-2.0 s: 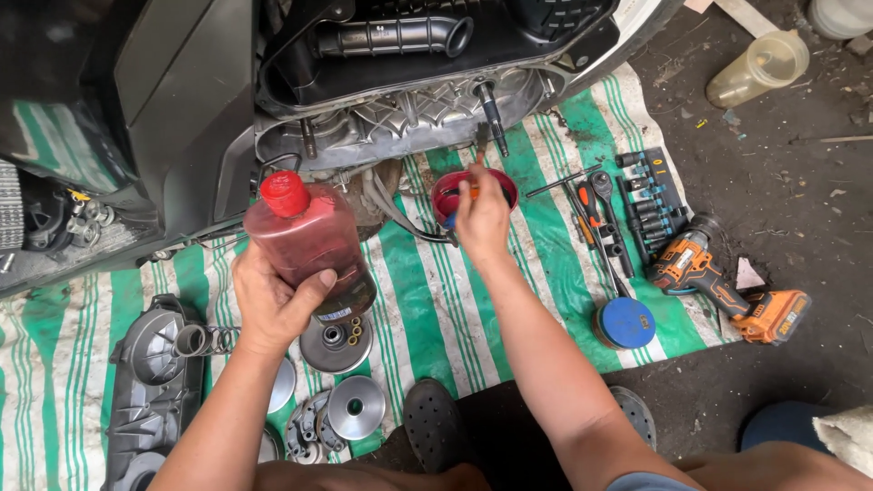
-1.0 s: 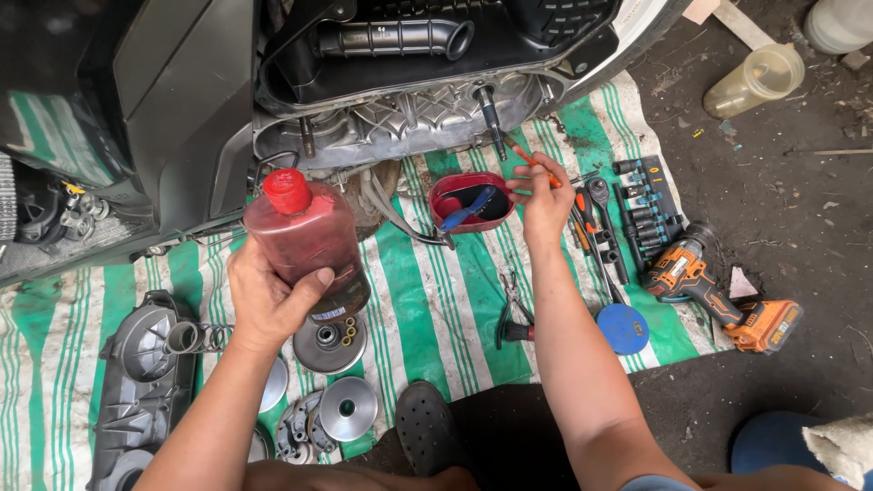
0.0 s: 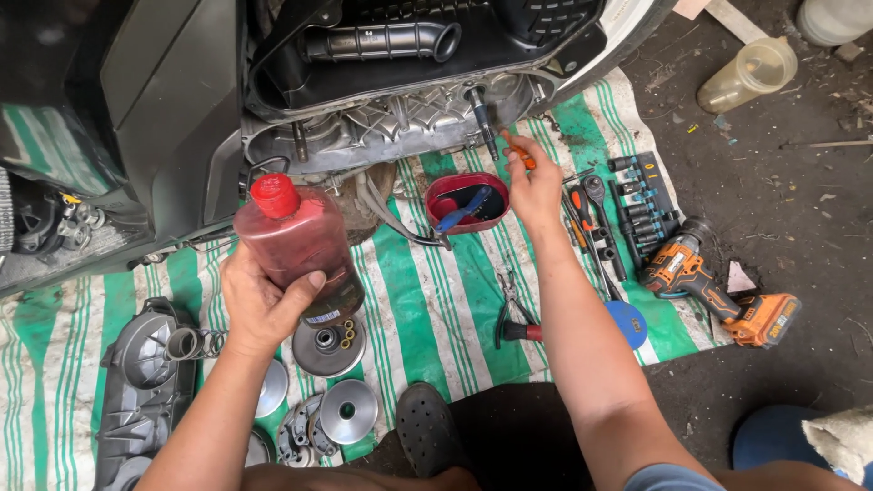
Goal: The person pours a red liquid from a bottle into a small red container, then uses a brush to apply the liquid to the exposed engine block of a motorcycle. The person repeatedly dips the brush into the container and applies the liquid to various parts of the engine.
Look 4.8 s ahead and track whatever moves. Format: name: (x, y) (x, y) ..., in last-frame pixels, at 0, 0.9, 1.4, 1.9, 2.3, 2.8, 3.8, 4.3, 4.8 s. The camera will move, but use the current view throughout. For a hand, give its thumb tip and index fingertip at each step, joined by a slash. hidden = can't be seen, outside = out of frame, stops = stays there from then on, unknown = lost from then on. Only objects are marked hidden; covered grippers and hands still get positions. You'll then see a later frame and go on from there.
orange-handled paintbrush: (513, 146) (472, 140) (447, 135) (439, 122) (480, 115) (438, 126) (418, 129) (458, 130) (456, 131)
left hand: (306, 276)/(282, 250) (321, 264)/(294, 238) (321, 270)/(293, 243) (316, 270)/(289, 242) (317, 267)/(283, 224) (312, 269)/(283, 241) stops
right hand: (513, 152)/(510, 138) (462, 149)/(457, 126) (437, 147)/(435, 124) (438, 136)/(436, 116) (497, 120)/(488, 110) (439, 139)/(438, 117) (422, 163)/(421, 137) (453, 153)/(462, 128) (454, 146)/(461, 122)

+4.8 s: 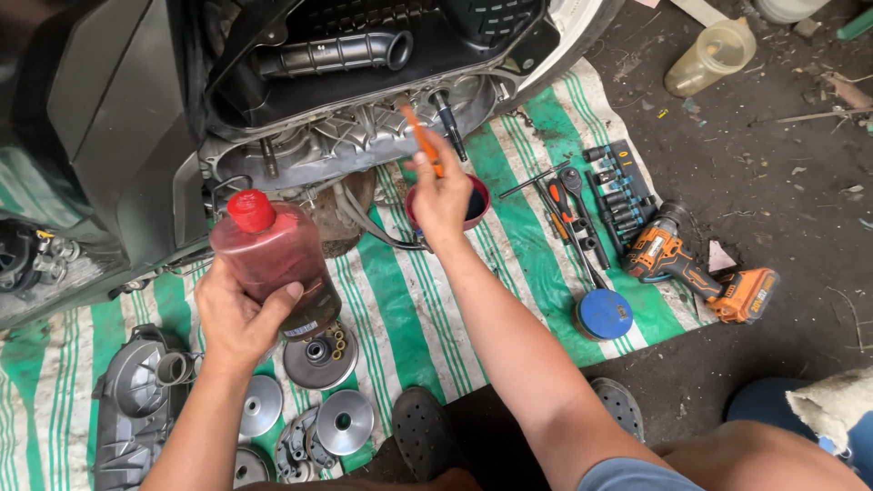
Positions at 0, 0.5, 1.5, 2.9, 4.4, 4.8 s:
translucent bottle with red cap: (274, 262) (276, 263) (276, 262) (278, 261) (384, 195) (384, 218)
orange-handled paintbrush: (421, 138) (470, 126) (516, 133) (547, 115) (645, 63) (634, 73)
left hand: (286, 288)/(258, 263) (288, 288)/(260, 267) (289, 285)/(259, 264) (294, 285)/(257, 248) (388, 169)/(385, 169) (395, 188)/(395, 196)
right hand: (421, 153)/(425, 129) (465, 140)/(479, 123) (517, 142)/(520, 127) (568, 125)/(552, 111) (697, 57)/(676, 47) (677, 64)/(658, 57)

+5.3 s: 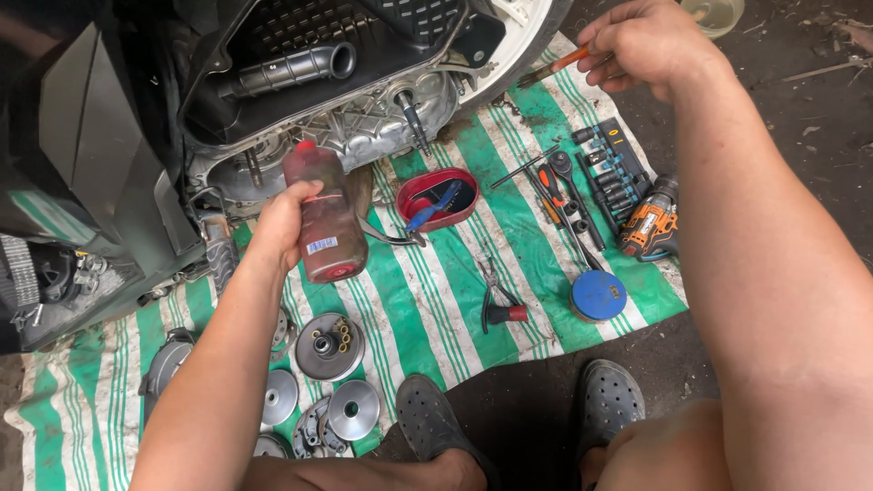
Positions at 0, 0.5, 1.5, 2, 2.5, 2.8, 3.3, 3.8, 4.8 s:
translucent bottle with red cap: (323, 213) (338, 206) (329, 233) (310, 224) (325, 224) (298, 211) (351, 214) (311, 195) (332, 236)
orange-handled paintbrush: (561, 63) (559, 72) (553, 82) (550, 85) (551, 88) (550, 90) stops
left hand: (320, 186)/(321, 190) (341, 182)/(336, 178) (330, 207)/(328, 209) (305, 201)/(302, 200) (324, 196)/(330, 200) (285, 188)/(284, 192) (351, 195)/(344, 191) (296, 170)/(296, 172) (332, 207)/(337, 214)
right hand: (598, 45)/(581, 45) (598, 53)/(580, 54) (584, 61)/(572, 64) (579, 64)/(568, 69) (581, 66)/(568, 71) (578, 69)/(568, 74) stops

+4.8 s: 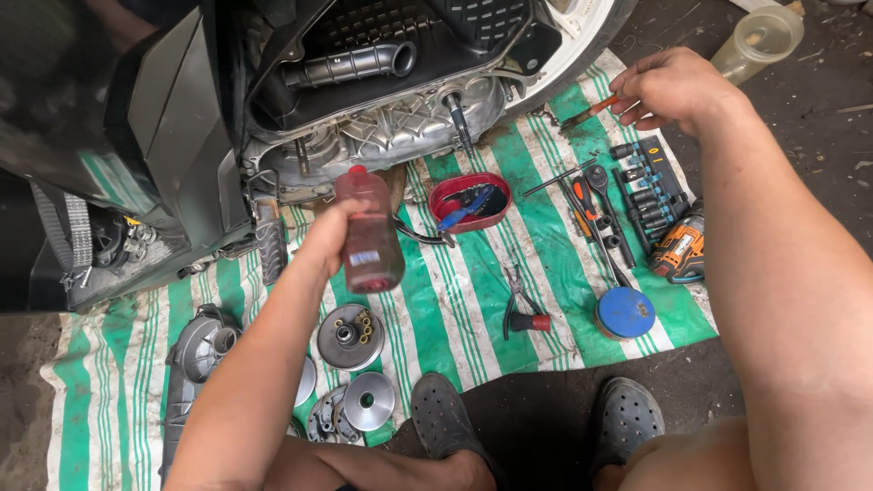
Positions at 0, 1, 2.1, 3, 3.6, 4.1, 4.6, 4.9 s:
translucent bottle with red cap: (368, 229) (347, 217) (351, 210) (360, 208) (378, 210) (370, 203) (345, 208) (324, 220)
orange-handled paintbrush: (595, 109) (596, 111) (597, 113) (597, 116) (596, 117) (585, 118) (533, 167) (485, 196)
left hand: (371, 201)/(374, 208) (362, 196)/(354, 199) (372, 193)/(351, 196) (383, 189)/(357, 193) (406, 197)/(387, 191) (389, 192)/(371, 189) (356, 233)/(323, 188) (329, 247)/(309, 208)
right hand: (626, 88)/(614, 93) (623, 93)/(613, 99) (623, 95)/(613, 100) (622, 100)/(610, 104) (622, 97)/(608, 103) (611, 101)/(598, 106) (548, 168)/(536, 160) (494, 222)/(494, 202)

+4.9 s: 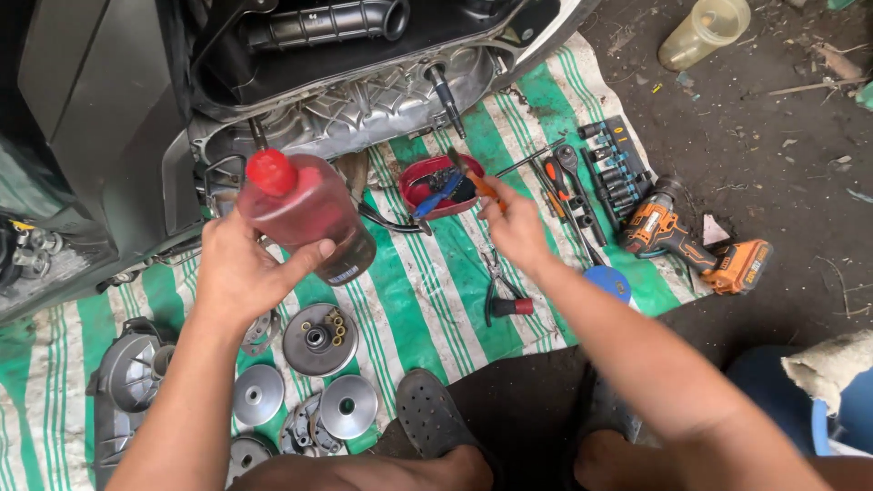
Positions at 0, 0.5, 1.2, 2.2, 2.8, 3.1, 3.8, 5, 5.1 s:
translucent bottle with red cap: (307, 214) (294, 218) stops
orange-handled paintbrush: (475, 179) (434, 176) (450, 173) (439, 178) (451, 172) (433, 176) (444, 175) (453, 146) (477, 144)
left hand: (314, 246)/(287, 200) (307, 253)/(284, 220) stops
right hand: (486, 207)/(483, 185) (439, 201)/(439, 178) (456, 200)/(456, 178) (447, 203)/(446, 182) (455, 197)/(453, 174) (442, 203)/(440, 182) (451, 202)/(449, 181) (462, 177)/(459, 156) (483, 167)/(482, 146)

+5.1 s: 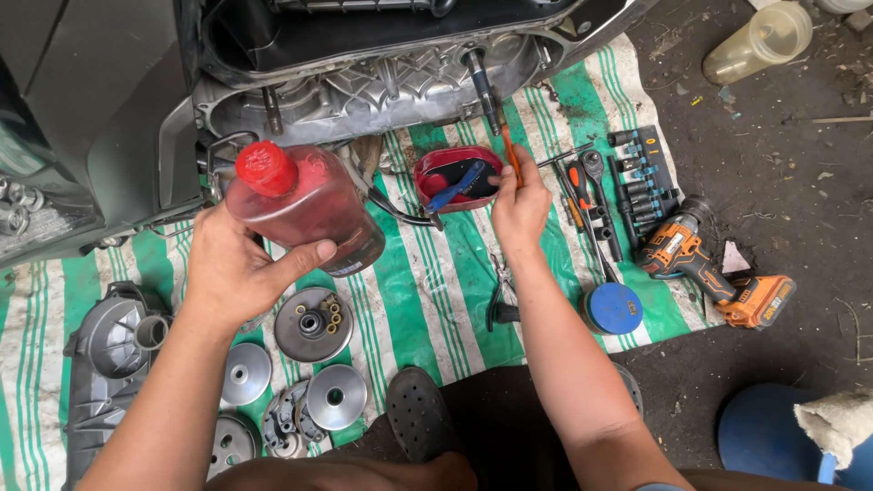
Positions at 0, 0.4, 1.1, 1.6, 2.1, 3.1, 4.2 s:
translucent bottle with red cap: (303, 209) (292, 235) (355, 306) (348, 308) (338, 304) stops
orange-handled paintbrush: (507, 142) (462, 153) (326, 162) (332, 173) (307, 176) (299, 165) (280, 169)
left hand: (320, 247)/(298, 202) (323, 277)/(297, 233) (340, 333)/(357, 268) (333, 334)/(356, 265) (339, 328)/(348, 263) stops
right hand: (510, 167)/(512, 145) (470, 184)/(468, 159) (349, 191)/(332, 167) (358, 196)/(344, 175) (334, 198)/(323, 178) (324, 185)/(304, 161) (308, 191)/(289, 171)

